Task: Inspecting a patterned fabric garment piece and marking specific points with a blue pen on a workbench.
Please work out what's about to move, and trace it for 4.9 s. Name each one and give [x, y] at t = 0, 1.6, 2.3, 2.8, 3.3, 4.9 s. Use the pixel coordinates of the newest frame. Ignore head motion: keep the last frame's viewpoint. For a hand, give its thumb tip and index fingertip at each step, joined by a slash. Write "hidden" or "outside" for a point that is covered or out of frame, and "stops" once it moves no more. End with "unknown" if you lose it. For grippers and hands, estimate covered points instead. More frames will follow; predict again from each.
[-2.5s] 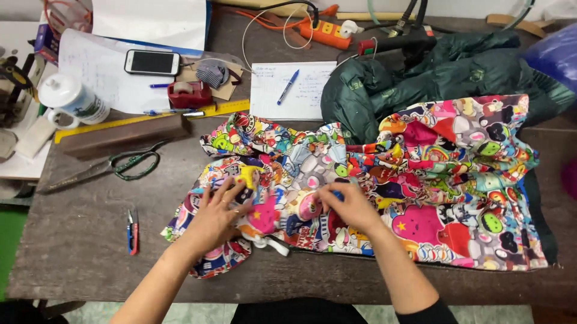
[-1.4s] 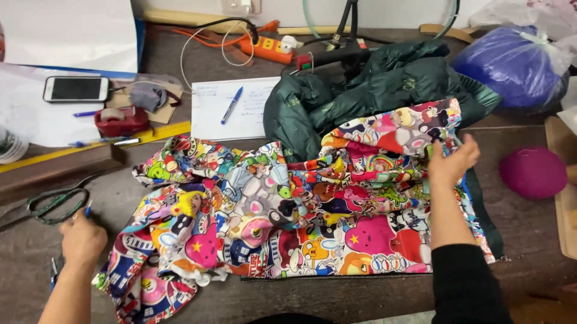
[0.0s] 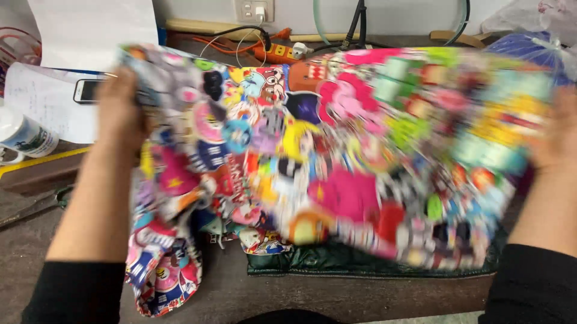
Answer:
colorful cartoon-print garment: [316, 153] [318, 166] [311, 186] [308, 188] [313, 190] [204, 176]
large blank white paper sheet: [95, 31] [95, 31] [95, 31] [95, 31] [95, 31] [80, 19]
left hand: [131, 72]/[138, 70] [122, 70]/[121, 76] [208, 226]/[207, 190] [155, 173]/[142, 155] [237, 229]/[243, 204] [39, 269]/[48, 263]

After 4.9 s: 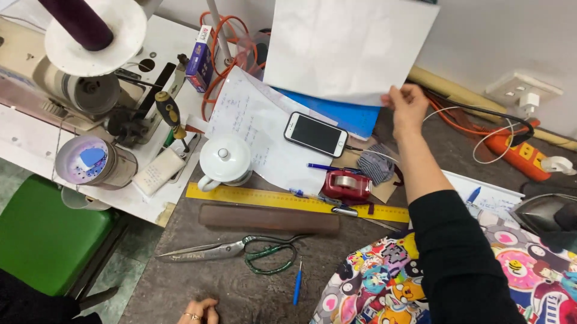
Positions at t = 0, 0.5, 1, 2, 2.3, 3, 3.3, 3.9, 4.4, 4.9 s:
colorful cartoon-print garment: [496, 274] [496, 274] [496, 274] [496, 274] outside outside outside outside [574, 294] [463, 310]
right hand: [392, 86]/[394, 89] [404, 72]/[407, 75] [400, 73]/[409, 74] [500, 284]/[492, 283] outside outside outside outside outside outside

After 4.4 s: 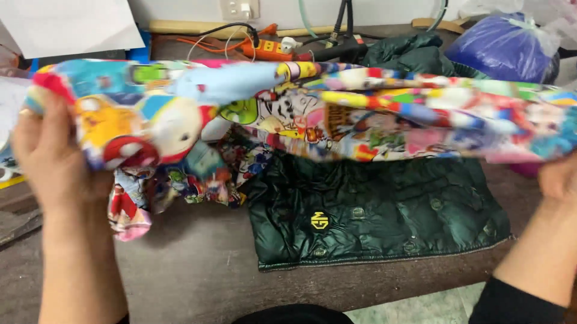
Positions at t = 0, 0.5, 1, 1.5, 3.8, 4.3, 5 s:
colorful cartoon-print garment: [288, 112] [279, 178] [279, 177] [277, 190] hidden hidden [289, 196]
large blank white paper sheet: [72, 25] [72, 25] [72, 25] [72, 25] [68, 9] [73, 11] [83, 36]
left hand: [62, 92]/[76, 100] [176, 235]/[180, 237] [178, 255]/[186, 246] [164, 232]/[174, 232] unknown
right hand: outside/[567, 114] [447, 204]/[440, 212] [437, 193]/[437, 191] [435, 180]/[436, 183] [67, 47]/[74, 28] [69, 45]/[73, 24] [321, 141]/[321, 133]

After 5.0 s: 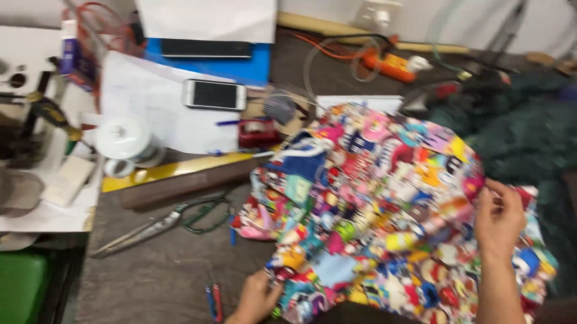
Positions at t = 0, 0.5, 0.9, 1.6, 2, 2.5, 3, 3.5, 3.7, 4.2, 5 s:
colorful cartoon-print garment: [388, 221] [389, 231] [407, 235] [484, 202] [513, 175] [434, 193] [408, 195] stops
left hand: [280, 283]/[279, 275] [280, 267]/[273, 267] [283, 265]/[274, 274] [341, 170]/[340, 158] [333, 229]/[319, 200] [311, 277]/[315, 280] [328, 270]/[325, 280] [319, 264]/[319, 277] stops
right hand: [485, 193]/[485, 183] [546, 274]/[548, 269] [537, 280]/[533, 273] outside outside outside [529, 241]/[525, 256] [535, 246]/[527, 260] stops

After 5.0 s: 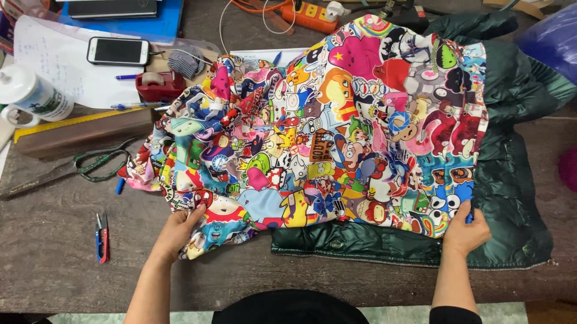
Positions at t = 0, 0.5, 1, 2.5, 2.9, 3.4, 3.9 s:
left hand: [205, 207]/[209, 220] [206, 207]/[210, 219] [181, 189]/[194, 193] [185, 192]/[191, 197] [210, 209]/[213, 213] [198, 201]/[199, 216] [203, 144]/[199, 147]
right hand: [470, 202]/[464, 222] [470, 201]/[464, 220] [468, 197]/[468, 195] [492, 208]/[499, 208] [325, 207]/[317, 203] [314, 201]/[308, 194] [316, 198]/[310, 194]

